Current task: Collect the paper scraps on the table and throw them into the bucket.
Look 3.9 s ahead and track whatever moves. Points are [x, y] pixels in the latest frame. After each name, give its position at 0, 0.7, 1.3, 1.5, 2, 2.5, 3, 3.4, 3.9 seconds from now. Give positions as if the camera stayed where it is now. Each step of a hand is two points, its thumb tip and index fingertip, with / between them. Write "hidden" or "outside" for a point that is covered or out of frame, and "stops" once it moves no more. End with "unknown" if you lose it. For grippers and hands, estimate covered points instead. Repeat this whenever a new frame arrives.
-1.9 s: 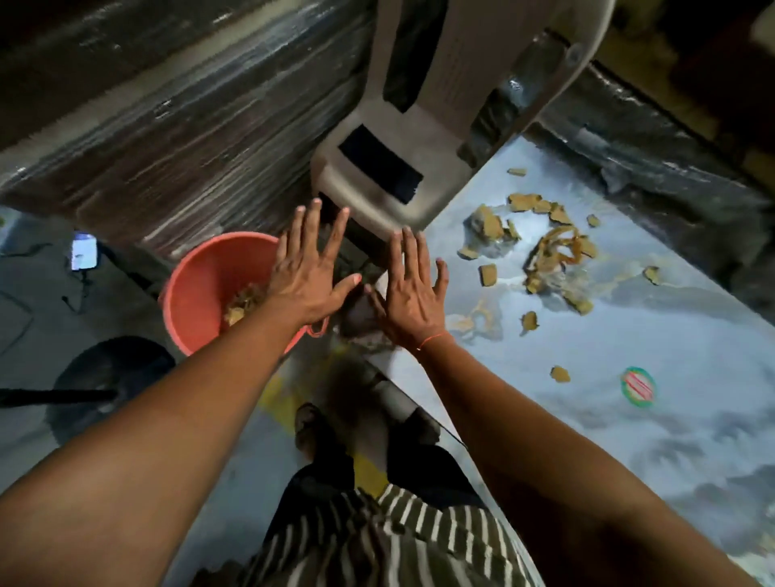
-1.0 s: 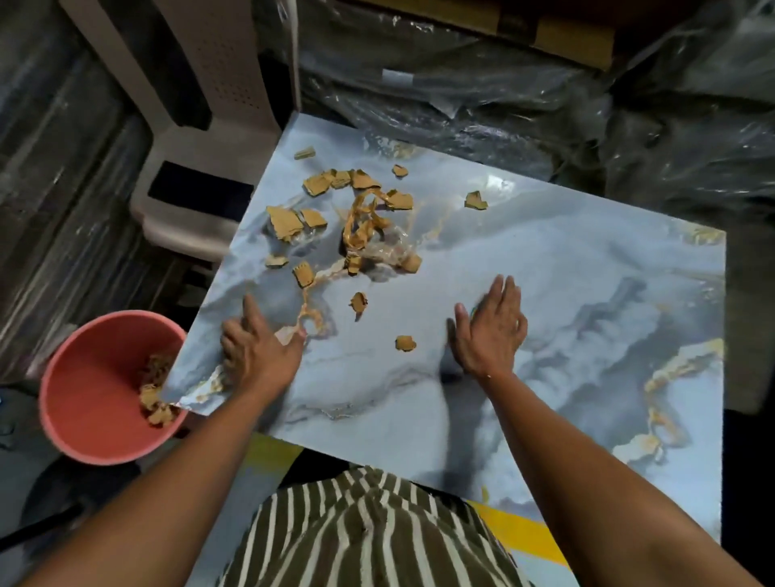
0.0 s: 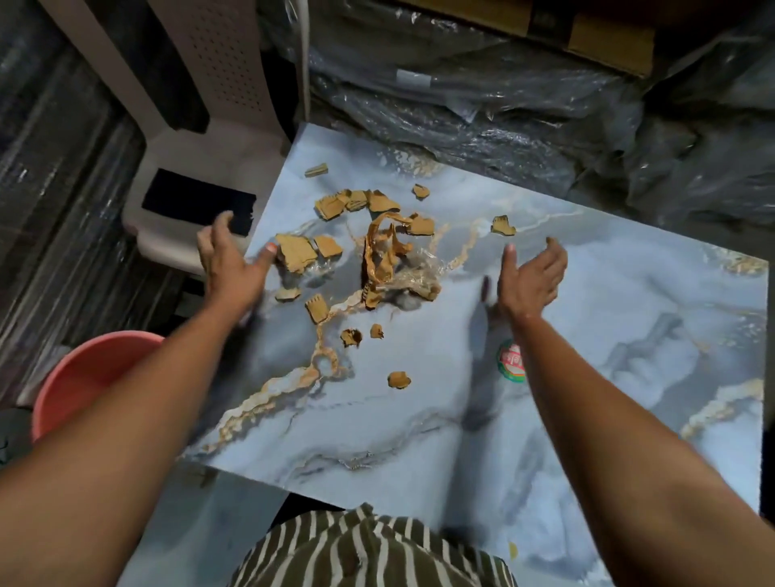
bunch of brown paper scraps with clear plastic: [391, 260] [393, 257] [372, 326] [370, 335] [372, 333] [381, 337] [389, 331] [280, 330] [68, 418]
bunch of brown paper scraps: [349, 203] [350, 203] [344, 275] [347, 285] [364, 307] stops
left hand: [271, 248]/[232, 214] [340, 189]/[332, 142] [335, 280]/[331, 258] [330, 277]/[330, 258] [348, 401]/[328, 306] [367, 406]/[370, 320] [396, 413]/[374, 321] [278, 428]/[219, 338] [40, 524]/outside
right hand: [513, 245]/[549, 244] [386, 196]/[391, 173] [375, 290]/[367, 276] [395, 296]/[386, 288] [377, 421]/[399, 309] [367, 395]/[382, 322] [380, 398]/[384, 327] [246, 429]/[231, 337] outside

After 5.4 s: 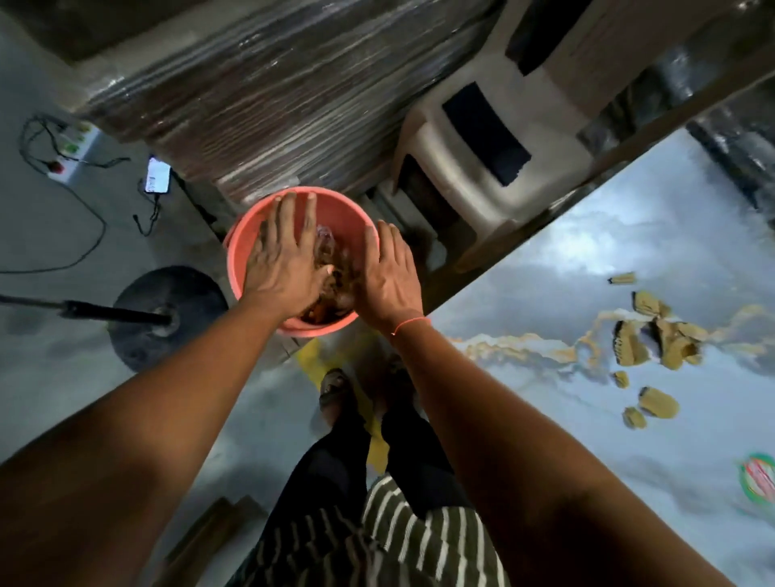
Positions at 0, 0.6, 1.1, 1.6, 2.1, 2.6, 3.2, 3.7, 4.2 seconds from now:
bunch of brown paper scraps: [656, 341] [656, 341] [656, 341] [634, 330] [615, 373] [597, 366] [576, 357] [564, 350] [541, 332]
left hand: [328, 268]/[306, 194] [551, 316]/[546, 233] [583, 323]/[574, 262] [622, 321]/[672, 274] [598, 387]/[651, 308] [587, 381]/[659, 331] [610, 386]/[633, 349] [615, 365]/[616, 360] [596, 361]/[608, 349]
right hand: [357, 278]/[374, 227] [586, 353]/[646, 327] [652, 406]/[721, 415] [689, 329]/[721, 322] [724, 386]/[707, 364] [618, 433]/[686, 359] [614, 401]/[639, 348] [614, 386]/[620, 359] [599, 372]/[609, 356]

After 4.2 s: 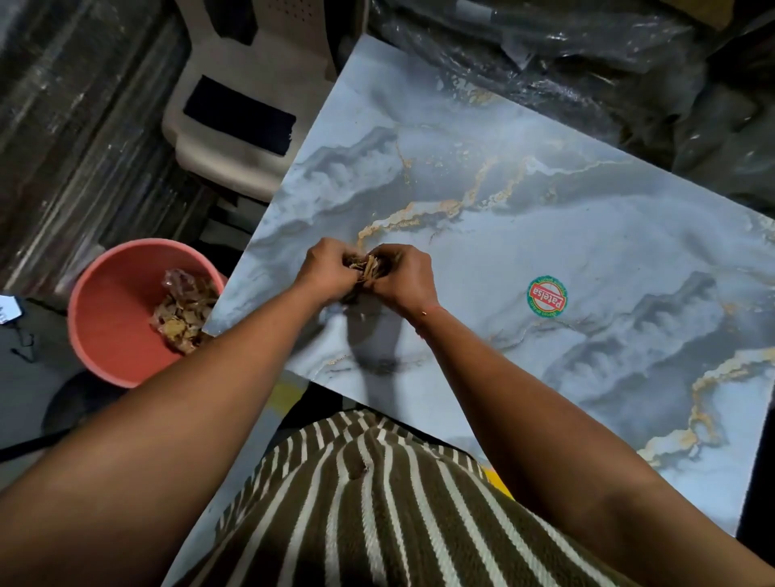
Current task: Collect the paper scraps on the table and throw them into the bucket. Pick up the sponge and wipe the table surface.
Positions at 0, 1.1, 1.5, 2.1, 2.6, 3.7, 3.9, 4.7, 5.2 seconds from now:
bunch of brown paper scraps: [364, 266] [160, 294] [169, 306] [182, 323] stops
black rectangular sponge cloth: [240, 115] [240, 115] [240, 115] [240, 115] [240, 115] [240, 115] [240, 115] [239, 119] [206, 88]
left hand: [359, 277]/[368, 262] [91, 305]/[107, 286] [96, 305]/[84, 291] [194, 283]/[195, 240] [309, 301]/[307, 248] [231, 121]/[208, 62] [222, 114]/[201, 60] [214, 106]/[222, 109] [177, 68]/[195, 70]
right hand: [361, 286]/[366, 268] [100, 305]/[101, 287] [116, 314]/[117, 266] [196, 321]/[205, 273] [305, 320]/[332, 276] [244, 104]/[270, 65] [239, 100]/[262, 59] [262, 129]/[264, 111] [220, 114]/[219, 100]

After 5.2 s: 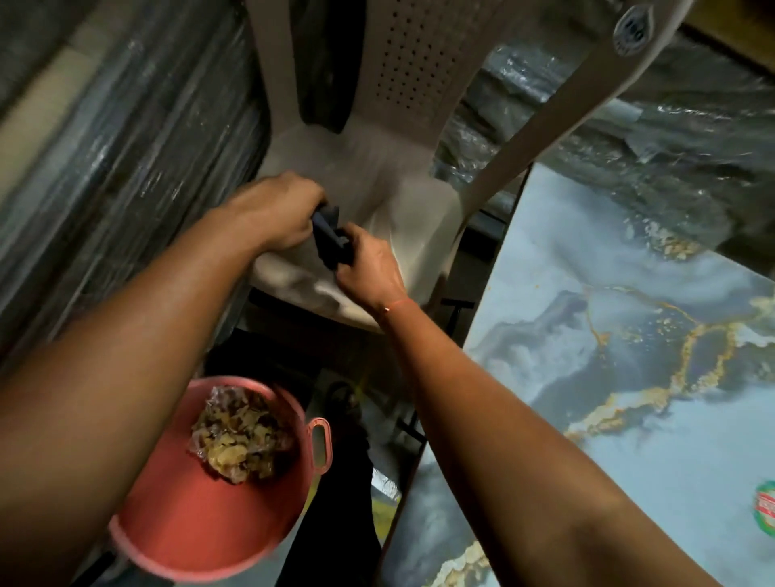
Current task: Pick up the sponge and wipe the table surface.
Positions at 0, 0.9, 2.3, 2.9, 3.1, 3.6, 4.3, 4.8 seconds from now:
black rectangular sponge cloth: [329, 235] [695, 502] outside outside outside outside outside outside
left hand: [301, 219]/[317, 214] [653, 524]/[664, 468] outside outside outside outside outside outside
right hand: [343, 265]/[337, 241] [774, 575]/[724, 515] outside outside outside outside outside outside

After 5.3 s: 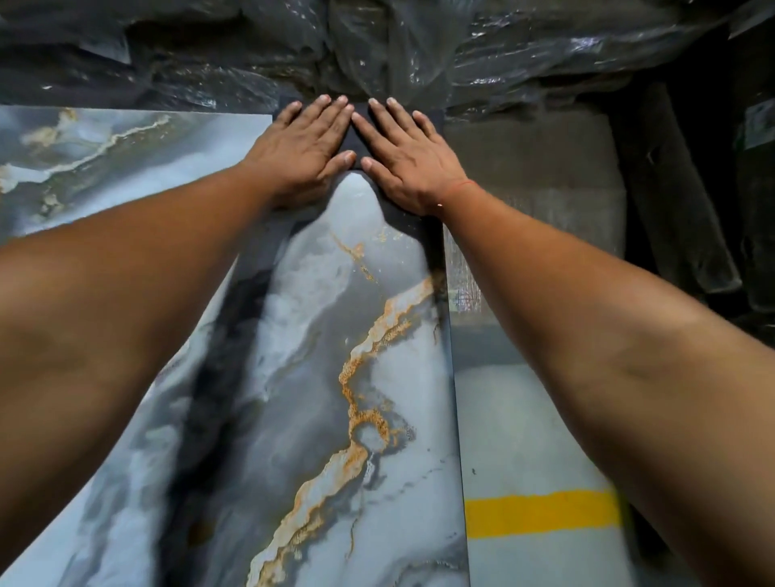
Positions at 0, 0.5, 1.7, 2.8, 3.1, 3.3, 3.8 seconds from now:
black rectangular sponge cloth: [356, 136] [361, 284] [314, 228] [249, 439] [237, 572] outside [174, 455]
left hand: [352, 154]/[345, 106] [356, 311]/[345, 253] [306, 257]/[302, 202] [238, 481]/[230, 406] outside/[214, 529] outside/[201, 567] [164, 494]/[161, 418]
right hand: [364, 159]/[360, 115] [374, 318]/[371, 261] [327, 261]/[325, 212] [265, 483]/[260, 413] outside/[245, 544] outside/[232, 585] [187, 497]/[184, 427]

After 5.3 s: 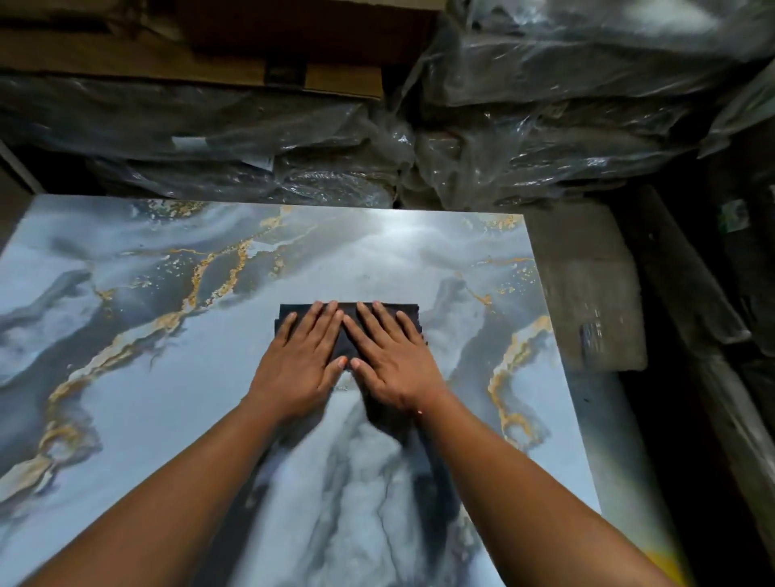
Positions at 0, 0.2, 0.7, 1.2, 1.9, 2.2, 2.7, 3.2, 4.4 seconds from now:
black rectangular sponge cloth: [345, 335] [344, 413] [343, 549] [322, 385] [307, 221] [302, 239] [272, 387] [250, 565] [229, 218]
left hand: [342, 357]/[335, 314] [339, 440]/[327, 390] outside/[322, 521] [318, 410]/[309, 364] [304, 234]/[301, 202] [298, 250]/[295, 219] [266, 412]/[258, 363] outside/[235, 531] [225, 231]/[226, 197]
right hand: [355, 359]/[352, 318] [353, 442]/[349, 391] outside/[353, 524] [332, 412]/[331, 363] [311, 237]/[313, 207] [308, 255]/[309, 225] [280, 414]/[279, 365] outside/[259, 536] [230, 232]/[236, 201]

